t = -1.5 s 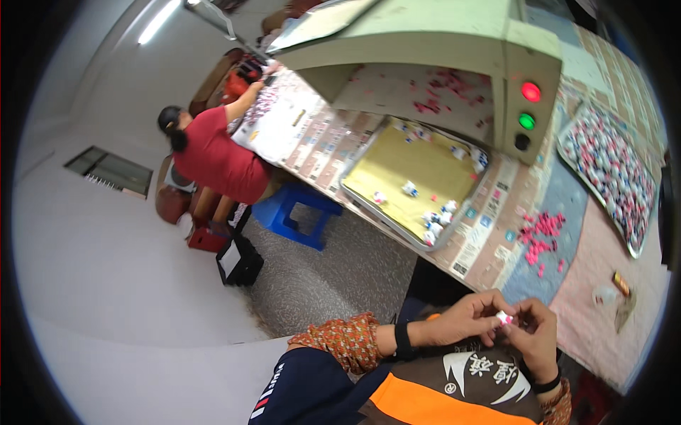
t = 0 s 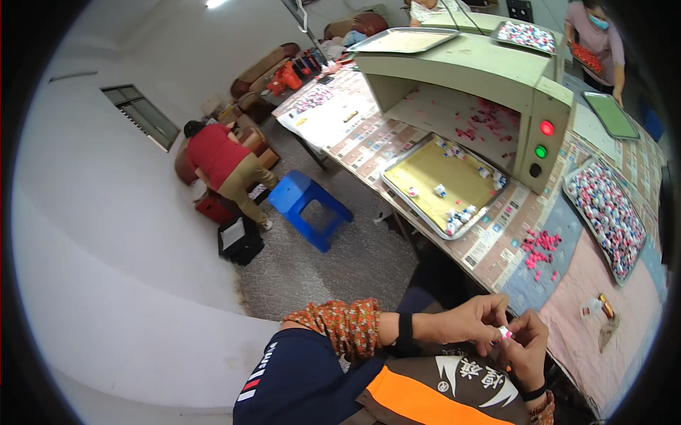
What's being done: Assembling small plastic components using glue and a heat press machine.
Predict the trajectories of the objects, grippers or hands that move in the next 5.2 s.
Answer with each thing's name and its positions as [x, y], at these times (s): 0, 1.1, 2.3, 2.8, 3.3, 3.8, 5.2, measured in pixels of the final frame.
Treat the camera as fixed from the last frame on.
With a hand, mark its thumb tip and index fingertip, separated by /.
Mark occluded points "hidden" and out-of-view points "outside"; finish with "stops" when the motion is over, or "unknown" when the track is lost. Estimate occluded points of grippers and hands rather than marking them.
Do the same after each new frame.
translucent glue bottle: [591, 310] [591, 310] [591, 310] [587, 312] [594, 319] [588, 315] [539, 321]
white cat figurine: [504, 334] [543, 315] hidden hidden hidden hidden hidden
white cat figurine: hidden hidden hidden hidden hidden [512, 254] [508, 300]
left hand: [505, 334]/[500, 323] [546, 309]/[547, 301] [460, 149]/[458, 150] [449, 162]/[446, 152] [461, 170]/[456, 162] [511, 257]/[521, 249] [502, 311]/[516, 294]
right hand: [503, 338]/[514, 331] [547, 324]/[548, 318] [589, 343]/[602, 331] [580, 323]/[590, 311] [586, 316]/[605, 309] [585, 319]/[597, 298] [525, 327]/[541, 310]

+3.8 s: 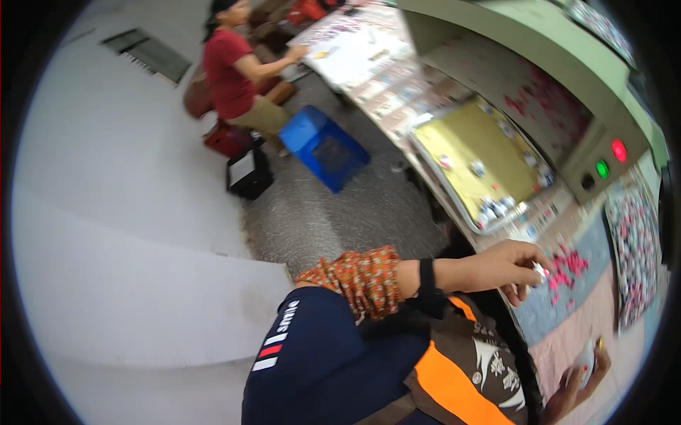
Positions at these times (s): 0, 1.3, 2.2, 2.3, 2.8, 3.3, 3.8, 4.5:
translucent glue bottle: [584, 364] [542, 358] [588, 343] [590, 342] [591, 334] stops
white cat figurine: [539, 273] [518, 317] [520, 315] [521, 316] [520, 302] [518, 303] [520, 300] [522, 311]
tiny pink toy sunglasses: hidden hidden hidden hidden hidden hidden [553, 310] [525, 320]
left hand: [538, 279]/[549, 270] [511, 327]/[528, 310] [518, 324]/[530, 313] [518, 324]/[531, 313] [515, 311]/[526, 299] [512, 309]/[527, 296] [515, 307]/[527, 296] [514, 319]/[529, 303]
right hand: [581, 365]/[598, 345] [527, 357]/[548, 345] [578, 347]/[593, 337] [582, 344]/[596, 334] [595, 345]/[608, 340] [552, 300]/[558, 288] [559, 309]/[553, 304] [530, 330]/[534, 324]

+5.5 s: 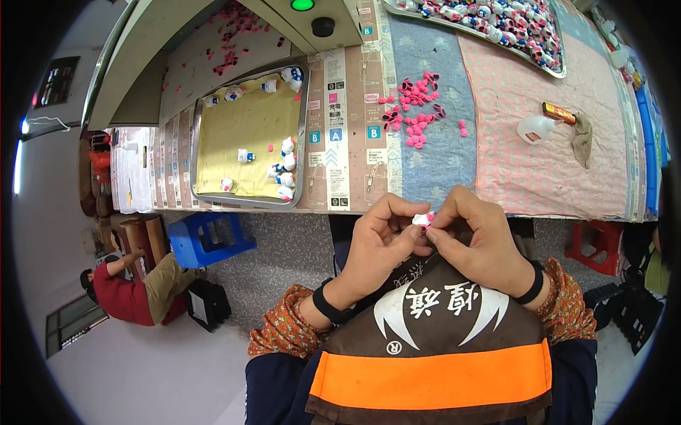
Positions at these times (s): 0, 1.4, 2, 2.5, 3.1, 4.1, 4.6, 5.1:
white cat figurine: [421, 221] [427, 233] [422, 224] [424, 229] [425, 235] [428, 235] stops
tiny pink toy sunglasses: [427, 227] [427, 240] [425, 232] [424, 237] [426, 243] [428, 242] stops
left hand: [419, 229]/[424, 208] [423, 244]/[423, 222] [418, 232]/[416, 216] [420, 240]/[414, 220] [420, 246]/[418, 227] [420, 242]/[417, 228] [417, 237]/[420, 223] [424, 242]/[426, 223]
right hand: [434, 231]/[448, 225] [431, 244]/[444, 229] [433, 237]/[442, 225] [428, 242]/[443, 226] [430, 245]/[445, 233] [430, 246]/[446, 231] [434, 241]/[443, 228] [436, 243]/[445, 228]

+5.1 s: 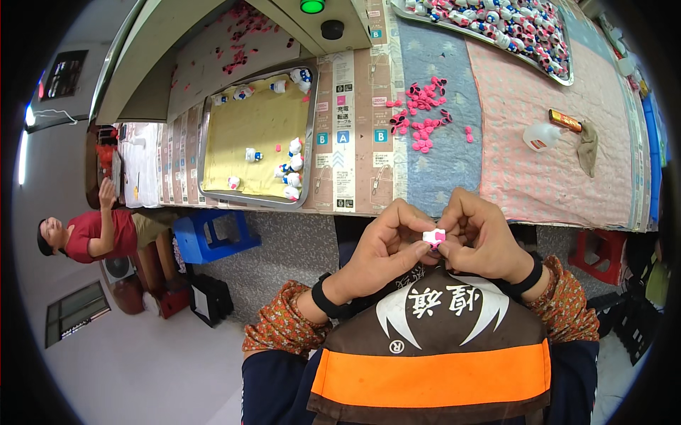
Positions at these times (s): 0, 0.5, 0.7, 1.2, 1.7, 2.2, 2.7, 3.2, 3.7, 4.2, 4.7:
white cat figurine: [434, 237] [429, 235] [429, 231] [424, 212] [460, 28] hidden hidden hidden hidden hidden hidden
tiny pink toy sunglasses: [434, 244] [430, 243] [429, 229] [425, 208] hidden hidden hidden hidden hidden hidden hidden
left hand: [427, 246]/[429, 227] [422, 241]/[424, 225] [415, 223]/[427, 214] [414, 207]/[427, 196] [461, 40]/[457, 26] [459, 45]/[459, 29] [249, 82]/[242, 75] [274, 34]/[275, 12] [261, 56]/[267, 37] [258, 47]/[262, 35] [467, 134]/[462, 119]
right hand: [439, 247]/[448, 233] [437, 241]/[447, 231] [442, 223]/[445, 222] [447, 216]/[444, 210] [503, 218]/[499, 214] [542, 190]/[541, 188] [553, 162]/[567, 126] [551, 164]/[562, 134] [543, 164]/[549, 141] [541, 157]/[548, 133] [549, 150]/[549, 134]

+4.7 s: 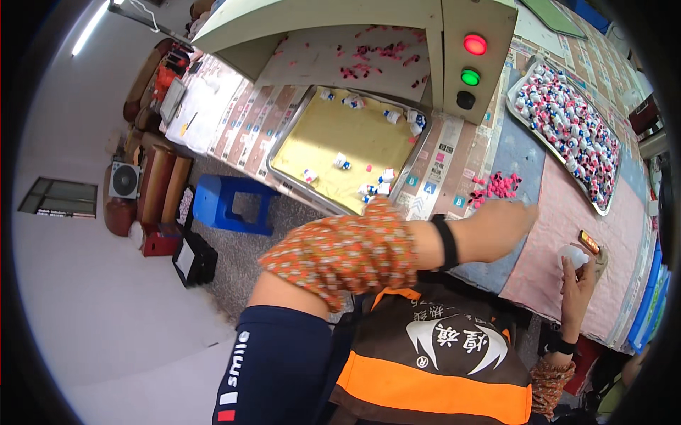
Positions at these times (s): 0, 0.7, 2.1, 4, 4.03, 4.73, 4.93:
translucent glue bottle: [572, 257] [577, 284] [533, 291] [504, 316] [504, 316] [573, 261] [573, 260]
white cat figurine: [327, 96] hidden [446, 243] [464, 284] [464, 284] [466, 277] [466, 275]
left hand: [520, 229]/[522, 216] [342, 112]/[345, 108] [441, 238]/[459, 225] [465, 279]/[481, 274] [465, 279]/[481, 274] [466, 269]/[481, 271] [468, 274]/[480, 266]
right hand: [569, 263]/[574, 250] [572, 285]/[576, 272] [523, 297]/[535, 267] [492, 318]/[508, 302] [492, 318]/[508, 302] [573, 264]/[586, 246] [569, 266]/[582, 245]

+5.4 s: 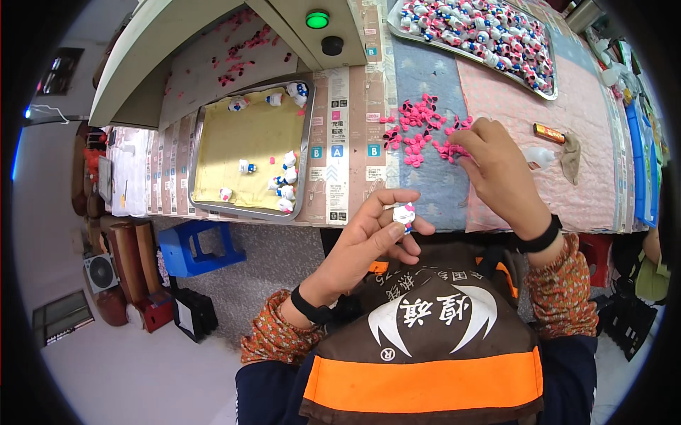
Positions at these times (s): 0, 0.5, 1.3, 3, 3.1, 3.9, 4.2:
white cat figurine: [404, 217] [398, 220] [410, 220] [416, 233] [416, 233] [417, 239] [417, 240]
tiny pink toy sunglasses: hidden [466, 175] [466, 194] [424, 239] [424, 239] [422, 245] [419, 247]
left hand: [402, 224]/[414, 197] [395, 225]/[409, 204] [407, 225]/[419, 206] [416, 242]/[417, 218] [415, 241]/[417, 219] [412, 244]/[419, 227] [410, 246]/[420, 230]
right hand: [467, 156]/[461, 140] [476, 181]/[474, 170] [472, 197]/[470, 184] [433, 243]/[444, 239] [434, 243]/[444, 239] [432, 245]/[444, 237] [428, 249]/[438, 242]

